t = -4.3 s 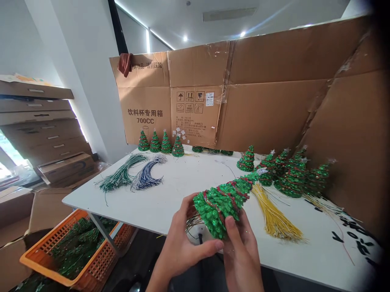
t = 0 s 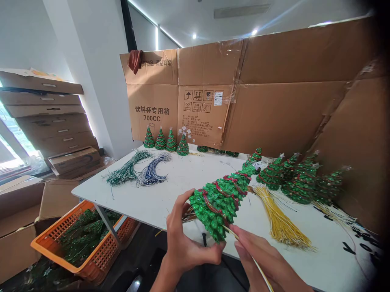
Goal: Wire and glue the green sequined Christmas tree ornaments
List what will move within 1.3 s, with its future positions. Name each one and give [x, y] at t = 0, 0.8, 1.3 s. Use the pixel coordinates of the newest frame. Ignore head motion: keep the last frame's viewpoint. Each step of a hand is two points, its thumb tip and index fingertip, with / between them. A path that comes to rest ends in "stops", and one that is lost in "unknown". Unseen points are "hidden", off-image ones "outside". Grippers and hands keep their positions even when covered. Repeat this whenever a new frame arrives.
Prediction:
green sequined Christmas tree ornament: [221, 200] [231, 204] [224, 205]
left hand: [212, 236]/[195, 191] [225, 235]/[204, 193] [209, 215]/[215, 217]

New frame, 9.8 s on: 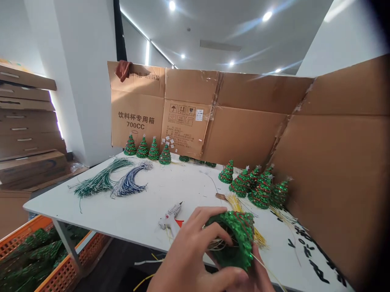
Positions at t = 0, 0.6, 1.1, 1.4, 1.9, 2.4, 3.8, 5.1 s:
green sequined Christmas tree ornament: [235, 235] [230, 238] [236, 237] [240, 238] [231, 240] [227, 240] [224, 239] [222, 239]
thin pale yellow wire: [260, 262] [246, 251] [229, 240] [223, 240] hidden hidden hidden hidden
left hand: [238, 274]/[234, 248] [218, 245]/[224, 249] [196, 238]/[197, 247] [187, 234]/[188, 237] [215, 247]/[228, 252] [213, 248]/[225, 255] [210, 248]/[221, 254] [210, 248]/[222, 250]
right hand: [251, 241]/[234, 230] [242, 240]/[235, 227] [257, 232]/[247, 219] [268, 234]/[248, 218] [246, 238]/[233, 225] [238, 242]/[229, 225] [234, 243]/[228, 222] [234, 246]/[230, 224]

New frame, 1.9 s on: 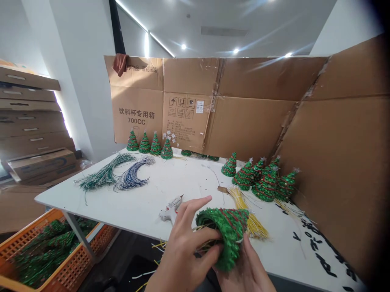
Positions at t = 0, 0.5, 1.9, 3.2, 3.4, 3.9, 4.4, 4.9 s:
green sequined Christmas tree ornament: [227, 231] [222, 231] stops
right hand: [242, 229]/[230, 217] [234, 233]/[226, 216] [228, 234]/[224, 213] [229, 236]/[227, 215] [229, 236]/[227, 214] [228, 234]/[227, 214] stops

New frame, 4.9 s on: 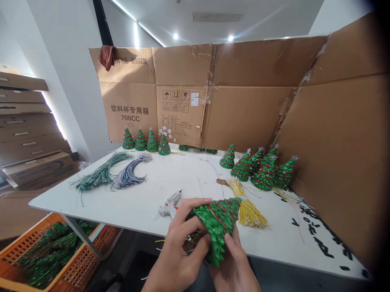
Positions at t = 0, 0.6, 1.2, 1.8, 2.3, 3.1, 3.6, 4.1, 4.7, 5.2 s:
green sequined Christmas tree ornament: [218, 223] [202, 208] [127, 185] [154, 185] [163, 183] [161, 182] [160, 181] [156, 179] [181, 191] [210, 207]
white hot glue gun with red trigger: [169, 205] [169, 205] [159, 205] [190, 210] [190, 214] [191, 215] [192, 215] [200, 211] [190, 225] [167, 202]
left hand: [205, 233]/[216, 238] [196, 222]/[196, 209] [132, 207]/[120, 185] [159, 206]/[154, 200] [166, 207]/[160, 198] [162, 203]/[159, 198] [161, 202]/[159, 197] [162, 199]/[155, 193] [181, 219]/[176, 199] [210, 244]/[205, 217]
right hand: [226, 225]/[226, 205] [235, 217]/[222, 200] [164, 211]/[172, 205] [195, 216]/[185, 217] [190, 219]/[181, 221] [186, 218]/[180, 225] [186, 218]/[179, 225] [192, 213]/[186, 214] [184, 221]/[186, 213] [228, 208]/[207, 201]

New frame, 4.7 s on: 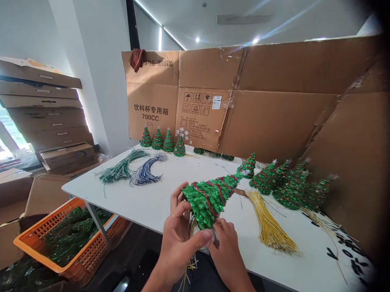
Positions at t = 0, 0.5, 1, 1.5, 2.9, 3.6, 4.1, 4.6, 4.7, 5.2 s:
green sequined Christmas tree ornament: [210, 199] [241, 221] [247, 231] [244, 233] [244, 236] stops
white hot glue gun with red trigger: [210, 234] [192, 208] [192, 208] [192, 208] hidden hidden hidden hidden hidden hidden
left hand: [212, 230]/[203, 207] [245, 265]/[236, 232] [233, 246]/[236, 249] [230, 243]/[231, 247] [223, 237]/[229, 251] [220, 242]/[234, 243] [221, 241]/[235, 233] [218, 241]/[234, 237] [218, 242]/[234, 239] [222, 241]/[231, 247]
right hand: [204, 229]/[205, 221] [263, 226]/[236, 213] [257, 235]/[239, 217] [253, 240]/[242, 223] [254, 239]/[240, 225] [253, 240]/[241, 221] [252, 241]/[239, 218] [247, 240]/[238, 218] [247, 242]/[238, 218] [252, 237]/[242, 228]

